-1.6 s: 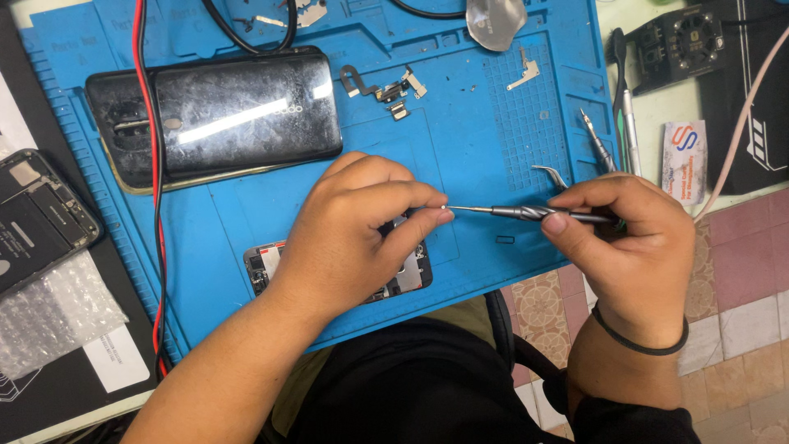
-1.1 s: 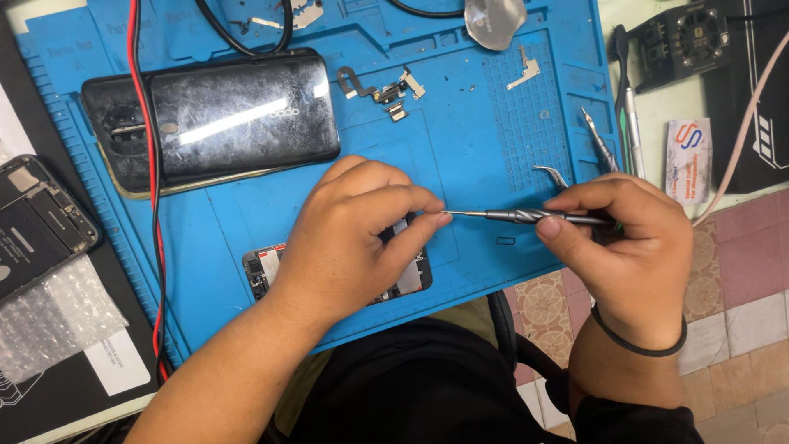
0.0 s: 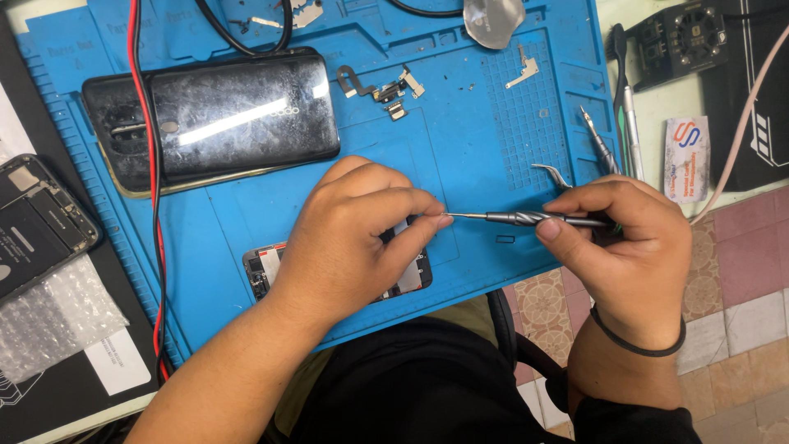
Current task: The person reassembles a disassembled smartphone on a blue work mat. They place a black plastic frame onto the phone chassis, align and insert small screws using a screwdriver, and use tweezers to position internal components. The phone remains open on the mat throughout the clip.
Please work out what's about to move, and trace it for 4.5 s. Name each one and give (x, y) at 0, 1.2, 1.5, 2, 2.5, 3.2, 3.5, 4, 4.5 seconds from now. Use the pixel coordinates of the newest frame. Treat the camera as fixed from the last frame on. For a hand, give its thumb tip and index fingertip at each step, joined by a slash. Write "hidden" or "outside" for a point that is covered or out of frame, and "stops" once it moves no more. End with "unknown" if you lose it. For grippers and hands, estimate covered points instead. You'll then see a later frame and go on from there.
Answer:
precision screwdriver with green cap: (530, 218) (534, 221) (533, 227) (515, 250) (516, 251) (512, 243) (510, 237) (504, 254) (481, 250)
left hand: (447, 226)/(438, 218) (449, 229)/(446, 219) (449, 242)/(450, 227) (431, 276)/(436, 255) (432, 264)/(437, 252) (429, 254)/(431, 234) (429, 245)/(425, 224) (418, 223)/(406, 219) (414, 230)/(412, 228)
right hand: (541, 225)/(558, 203) (549, 220)/(563, 206) (548, 227)/(556, 216) (529, 254)/(539, 235) (526, 261)/(548, 238) (522, 253)/(538, 232) (522, 245)/(531, 223) (522, 262)/(537, 245) (497, 262)/(507, 245)

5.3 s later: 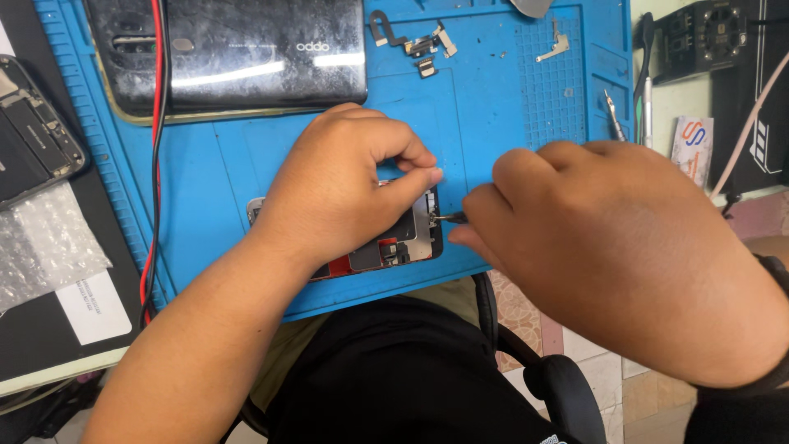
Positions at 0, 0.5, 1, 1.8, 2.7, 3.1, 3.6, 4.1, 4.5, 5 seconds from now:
precision screwdriver with green cap: (459, 218) (447, 218) (444, 217) (439, 219) (543, 183) (536, 191) (531, 201) (527, 207) stops
left hand: (437, 177)/(421, 176) (442, 174)/(427, 171) (447, 165)/(434, 157) (440, 169)/(428, 158) (434, 192)/(421, 182) (439, 204)/(424, 188) (439, 224)/(431, 200) (437, 235)/(432, 212) (436, 236)/(432, 210) (439, 240)/(437, 214)
right hand: (502, 236)/(513, 227) (503, 235)/(518, 225) (516, 226)/(512, 222) (509, 224)/(515, 227) (547, 200)/(573, 167) (537, 211)/(562, 173) (537, 218)/(555, 180) (533, 221)/(546, 190) stops

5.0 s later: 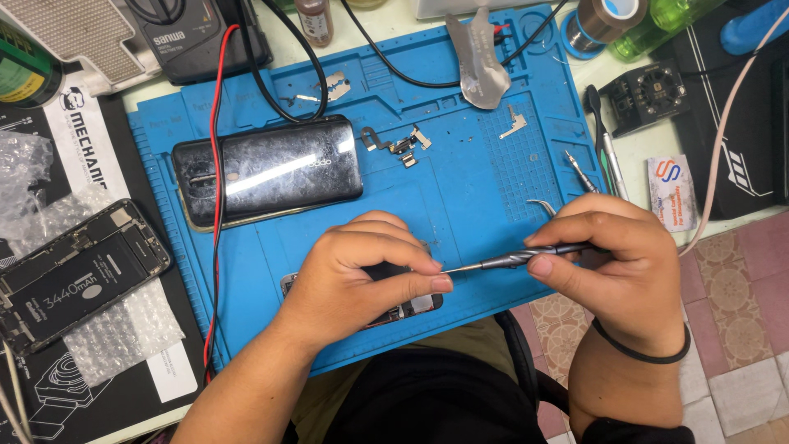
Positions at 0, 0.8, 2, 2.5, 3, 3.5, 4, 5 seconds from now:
precision screwdriver with green cap: (523, 257) (567, 255) (473, 277) (459, 278) (446, 279) (437, 276) (441, 279) (460, 211)
left hand: (440, 294)/(435, 271) (405, 238)/(414, 228) (428, 220)/(406, 215) (423, 213)/(401, 210) (426, 212)/(407, 209) (424, 213)/(405, 210) (422, 213)/(403, 208) (387, 300)/(397, 287)
right hand: (531, 269)/(537, 237) (576, 269)/(592, 237) (493, 300)/(495, 278) (494, 296)/(482, 286) (507, 296)/(496, 286) (498, 293)/(500, 287) (501, 281)/(506, 284) (450, 274)/(458, 231)

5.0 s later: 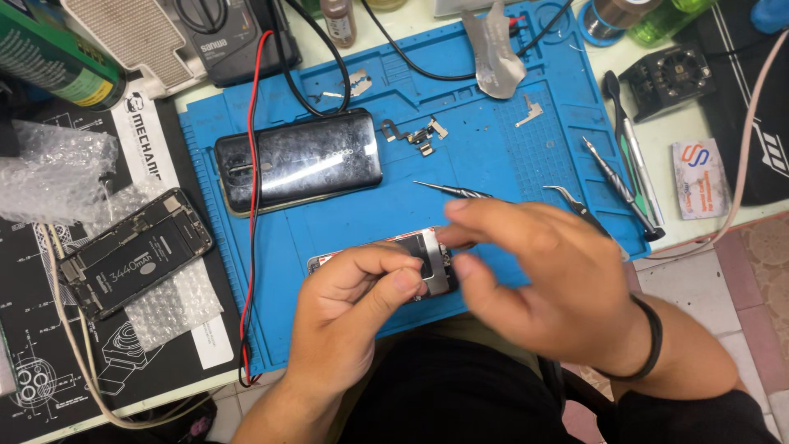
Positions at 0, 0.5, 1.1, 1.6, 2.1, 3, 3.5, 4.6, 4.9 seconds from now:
phone screen assembly: (382, 273) (382, 273) (382, 273) (382, 273) (382, 270) (381, 317) (392, 320) (428, 299) (410, 311)
left hand: (405, 282)/(415, 270) (436, 309)/(450, 278) (434, 349)/(430, 314) (431, 305)/(404, 238) (410, 307)/(398, 224) (416, 345)/(345, 260) (427, 335)/(351, 258) (447, 315)/(393, 258) (439, 327)/(368, 262)
right hand: (463, 253)/(467, 208) (466, 258)/(475, 240) (501, 310)/(498, 278) (507, 283)/(500, 257) (495, 289)/(489, 262) (390, 341)/(409, 312) (400, 332)/(422, 311) (429, 304)/(453, 291) (408, 329)/(441, 316)

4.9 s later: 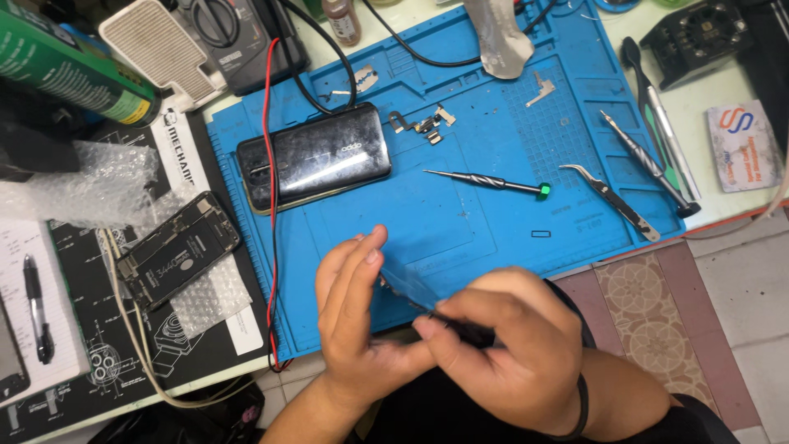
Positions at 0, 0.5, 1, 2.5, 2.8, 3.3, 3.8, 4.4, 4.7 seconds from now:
phone screen assembly: (422, 297) (394, 312) (393, 309) (401, 267) stops
small black flex cable: (415, 126) (415, 126) (415, 126) (415, 126) (415, 126) (415, 126) (414, 123) (402, 144) (379, 247)
left hand: (455, 314)/(376, 250) (417, 387)/(354, 264) (440, 373)/(360, 257) (397, 374)/(395, 371) (402, 404)/(381, 376) (398, 409)/(385, 366) (397, 393)/(381, 374) (404, 393)/(387, 373) (407, 395)/(389, 376)
right hand: (421, 315)/(451, 301) (381, 378)/(408, 344) (392, 364)/(409, 327) (567, 218)/(570, 184) (543, 146)/(543, 120) (497, 98)/(484, 82) (472, 109)/(462, 101) (476, 131)/(471, 120) (443, 229)/(435, 220)

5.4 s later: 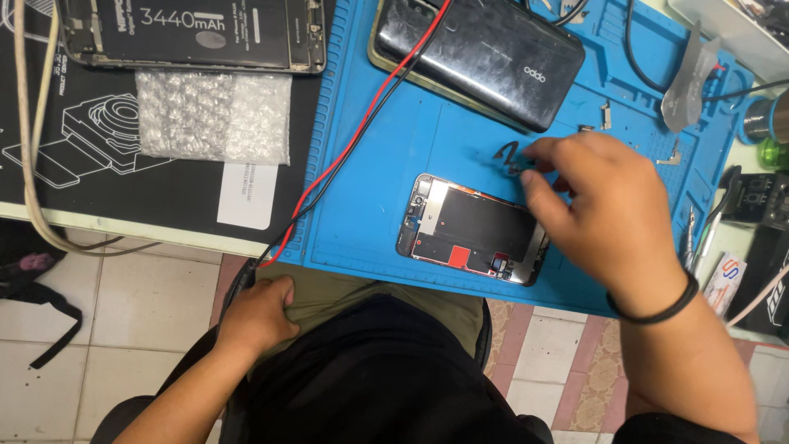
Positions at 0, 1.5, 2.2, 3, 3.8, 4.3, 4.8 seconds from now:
curved tweezers: hidden (554, 280) (455, 281) (435, 264) (445, 276) (440, 270) (432, 265)
small black flex cable: (513, 160) (485, 144) stops
left hand: (291, 329)/(285, 302) (405, 266)/(395, 133) (418, 276)/(412, 152) (416, 274)/(414, 163) stops
right hand: (527, 179)/(529, 160) (548, 313)/(575, 308) (428, 293)/(450, 272) (432, 280)/(451, 281) (432, 288)/(455, 286) (430, 280)/(453, 284) (428, 278)/(446, 276)

